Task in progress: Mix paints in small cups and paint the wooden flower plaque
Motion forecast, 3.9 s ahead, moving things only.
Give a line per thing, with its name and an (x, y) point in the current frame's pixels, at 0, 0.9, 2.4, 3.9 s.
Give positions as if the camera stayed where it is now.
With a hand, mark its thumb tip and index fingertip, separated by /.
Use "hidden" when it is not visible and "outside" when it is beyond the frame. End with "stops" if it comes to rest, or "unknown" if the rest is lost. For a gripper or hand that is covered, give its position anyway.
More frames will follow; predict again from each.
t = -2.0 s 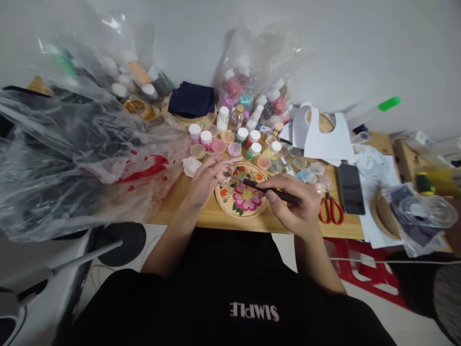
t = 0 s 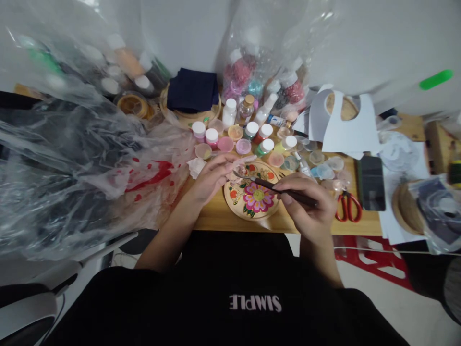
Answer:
dark-handled paint spatula: (281, 190) (282, 181) (277, 199) (281, 202)
right hand: (282, 194)/(275, 190) (290, 180)/(288, 178) (285, 200)/(281, 197) (281, 202)/(278, 199)

